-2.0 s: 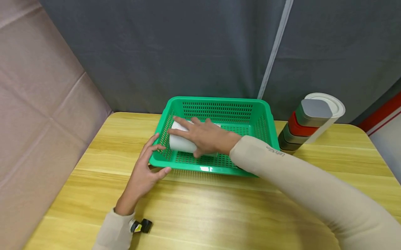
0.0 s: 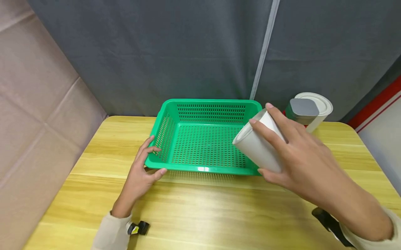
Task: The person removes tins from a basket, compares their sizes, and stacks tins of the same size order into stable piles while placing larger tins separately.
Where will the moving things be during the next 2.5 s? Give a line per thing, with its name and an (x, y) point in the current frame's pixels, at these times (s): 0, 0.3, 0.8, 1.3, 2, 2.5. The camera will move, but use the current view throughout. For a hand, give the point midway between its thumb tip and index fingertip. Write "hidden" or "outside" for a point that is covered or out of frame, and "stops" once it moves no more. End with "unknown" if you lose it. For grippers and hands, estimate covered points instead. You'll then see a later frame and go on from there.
large white cylindrical tin: (264, 147) (284, 156) (329, 168) (340, 150) (333, 143) (334, 146)
right hand: (259, 147) (280, 154) (329, 152) (344, 140) (337, 134) (340, 138)

